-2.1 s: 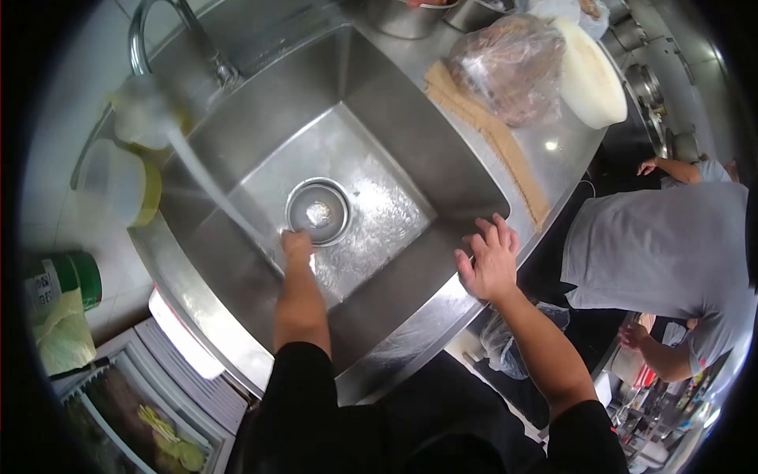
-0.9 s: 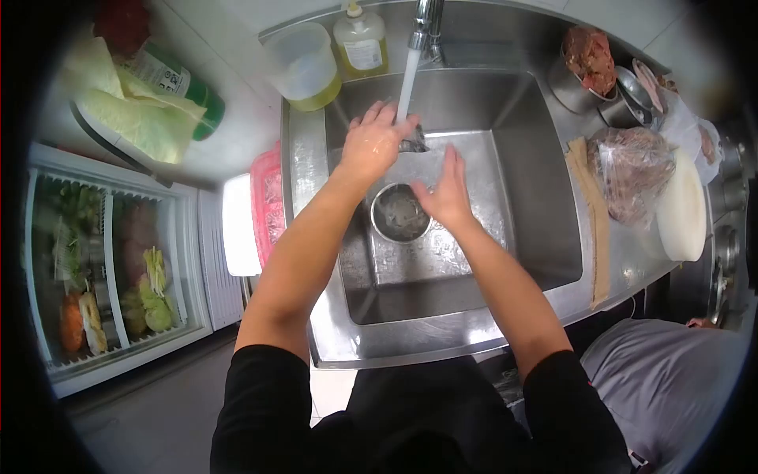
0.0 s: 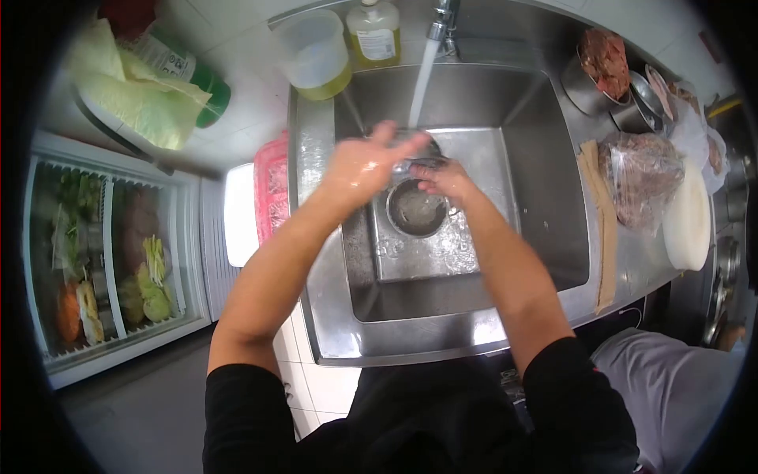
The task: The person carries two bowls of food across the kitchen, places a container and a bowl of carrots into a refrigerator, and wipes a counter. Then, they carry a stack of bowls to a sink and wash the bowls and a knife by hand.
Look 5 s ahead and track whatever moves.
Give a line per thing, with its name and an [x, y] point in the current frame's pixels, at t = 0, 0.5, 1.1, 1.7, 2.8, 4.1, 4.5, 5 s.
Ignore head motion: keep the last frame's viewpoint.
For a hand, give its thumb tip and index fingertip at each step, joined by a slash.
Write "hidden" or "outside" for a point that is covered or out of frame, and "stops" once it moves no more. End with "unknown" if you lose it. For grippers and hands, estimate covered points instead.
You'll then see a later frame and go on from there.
small steel bowl: [415, 158] [303, 126] stops
medium steel bowl: [417, 209] [412, 209] [435, 185] [411, 174] [336, 219] [328, 234] stops
medium steel bowl: hidden hidden [424, 227] [424, 227] [410, 217] [416, 167] [436, 167] [418, 166]
left hand: [382, 161]/[419, 137] [297, 157]/[296, 156] [411, 188]/[404, 183] [383, 169]/[400, 182] [347, 276]/[341, 268] [414, 209]/[389, 162] [424, 149]/[417, 150] [405, 142]/[410, 132]
right hand: [418, 165]/[418, 166] [430, 217]/[441, 221] [421, 163]/[427, 133] [422, 156]/[410, 161] [436, 223]/[449, 225] [431, 140]/[437, 133] [432, 137]/[450, 108] [432, 199]/[429, 163]

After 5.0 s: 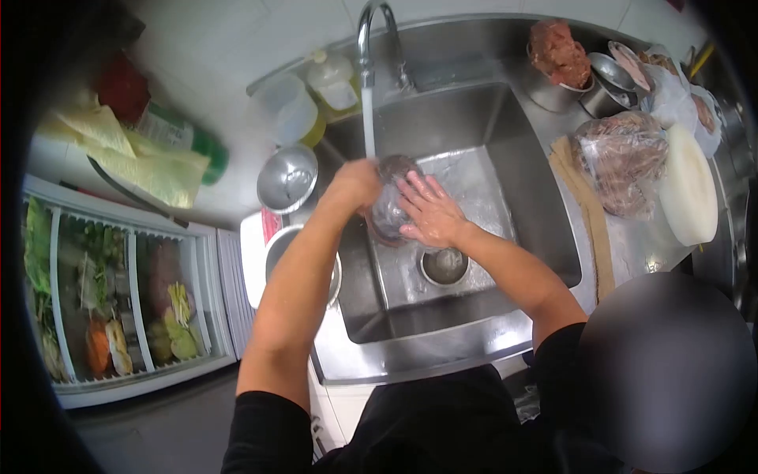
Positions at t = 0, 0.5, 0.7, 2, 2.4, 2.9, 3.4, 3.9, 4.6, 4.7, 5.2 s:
medium steel bowl: [393, 199] [311, 196] [294, 254] [305, 270] [306, 271] [314, 272] stops
small steel bowl: [444, 263] [443, 259] [444, 260] [381, 213] [392, 222] [379, 203] [390, 174] [381, 168] [353, 166] [359, 164] [363, 170]
left hand: [370, 180]/[376, 170] [269, 202]/[265, 184] [263, 240]/[258, 239] [283, 275]/[282, 273] [282, 278]/[283, 276] [301, 205]/[278, 185] [365, 163]/[363, 157] [357, 163]/[361, 141] [328, 173]/[329, 136] [331, 172]/[331, 137] [336, 173]/[335, 145]
right hand: [406, 227]/[399, 194] [460, 251]/[464, 241] [455, 254]/[462, 247] [403, 196]/[405, 194] [412, 203]/[416, 201] [390, 191]/[394, 184] [357, 200]/[361, 160] [367, 241]/[358, 199] [375, 206]/[370, 178] [373, 203]/[366, 184] [362, 218]/[367, 213]

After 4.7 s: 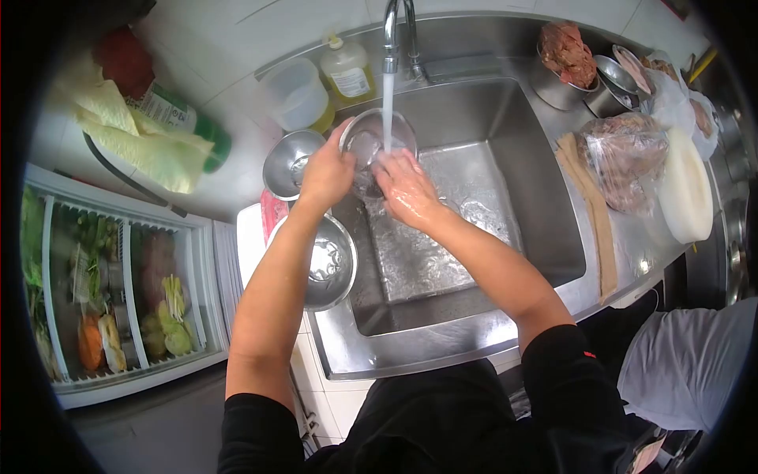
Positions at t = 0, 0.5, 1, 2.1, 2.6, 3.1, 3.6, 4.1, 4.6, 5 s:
small steel bowl: [293, 164] [293, 164] [292, 187] [324, 222] [518, 312] outside outside outside outside outside
medium steel bowl: hidden hidden hidden [487, 293] [578, 448] outside hidden hidden hidden hidden
medium steel bowl: [324, 262] [324, 262] [324, 262] [469, 257] [581, 413] outside outside outside outside hidden
small steel bowl: [378, 149] [382, 155] [292, 148] [318, 207] [520, 332] outside outside hidden hidden outside
left hand: [348, 157]/[348, 121] [352, 158]/[350, 130] [263, 156]/[256, 151] [280, 220]/[288, 187] [497, 332]/[497, 318] outside outside unknown
right hand: [387, 190]/[381, 170] [377, 205]/[383, 199] [383, 143]/[383, 127] [497, 287]/[492, 264] [590, 450]/[610, 435] outside outside outside outside unknown

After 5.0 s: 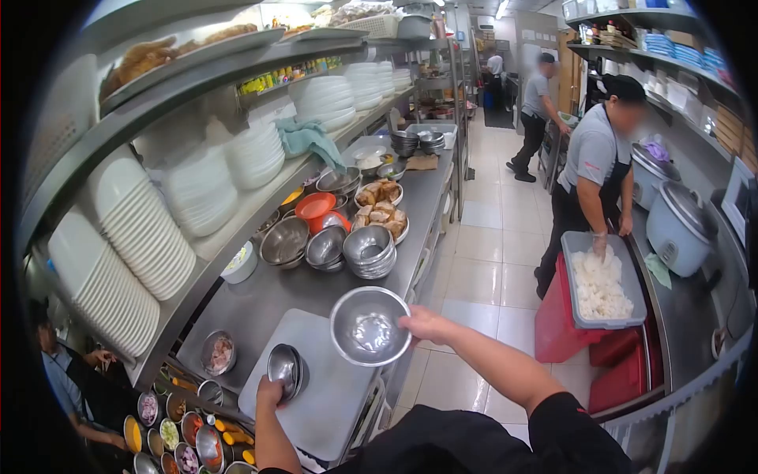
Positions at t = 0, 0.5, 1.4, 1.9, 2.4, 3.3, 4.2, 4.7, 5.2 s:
small steel bowl: [293, 372] [311, 326] [349, 240] hidden hidden hidden hidden hidden hidden
medium steel bowl: [371, 326] [302, 262] [281, 243] stops
small steel bowl: [283, 372] [293, 377] [341, 243] [367, 247] stops
left hand: [282, 383]/[275, 380] [282, 383]/[278, 387] [338, 252]/[331, 253] [354, 268]/[352, 273] outside outside unknown
right hand: [400, 323]/[394, 323] [320, 232]/[319, 234] [368, 208]/[370, 214] [397, 199]/[394, 201] [373, 410]/[355, 411] unknown

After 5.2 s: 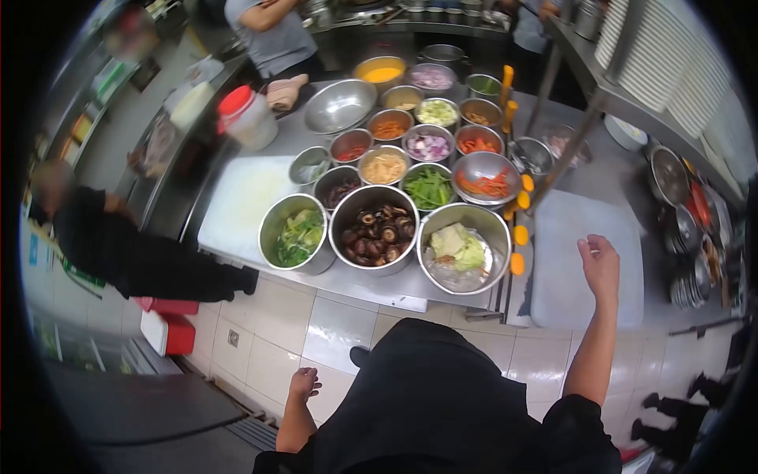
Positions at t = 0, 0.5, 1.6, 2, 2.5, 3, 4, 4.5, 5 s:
left hand: [315, 370]/[314, 372] [327, 416]/[329, 417] [251, 392]/[256, 394] [241, 402]/[247, 405] [191, 400]/[196, 403] [168, 378]/[174, 383] [118, 280]/[118, 276] [135, 242]/[137, 234] [148, 193]/[147, 189]
right hand: [580, 243]/[588, 239] [388, 194]/[397, 181] [174, 232]/[181, 220] [145, 335]/[146, 322] [130, 346]/[131, 336] [122, 310]/[125, 302] [140, 255]/[149, 248] [142, 222]/[148, 215] [150, 192]/[155, 185]

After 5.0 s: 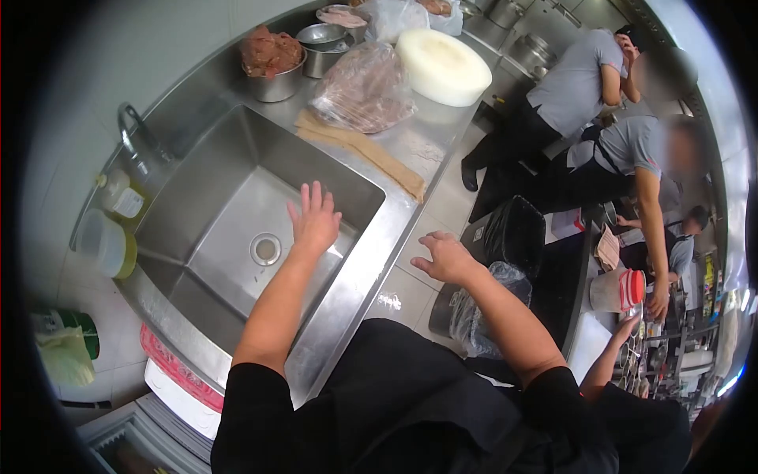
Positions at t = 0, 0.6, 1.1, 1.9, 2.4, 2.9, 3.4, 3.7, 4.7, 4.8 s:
tan cloth: [365, 148] [362, 150] [435, 125] [335, 346] [212, 348] [183, 226] [189, 233] [189, 222] hidden hidden
left hand: [338, 215]/[327, 194] [337, 139]/[335, 128] [422, 146]/[417, 141] [313, 391]/[310, 384] [174, 349]/[174, 347] [183, 267]/[185, 265] [190, 255]/[198, 249] [180, 243]/[195, 236] [165, 165]/[166, 169] [163, 164]/[164, 171]
right hand: [415, 262]/[421, 242] [398, 190]/[391, 179] [451, 113]/[447, 109] [374, 308]/[349, 309] [268, 340]/[264, 338] [184, 186]/[187, 164] [188, 192]/[177, 162] [183, 191]/[171, 161] [323, 227]/[325, 221] [324, 227]/[325, 220]

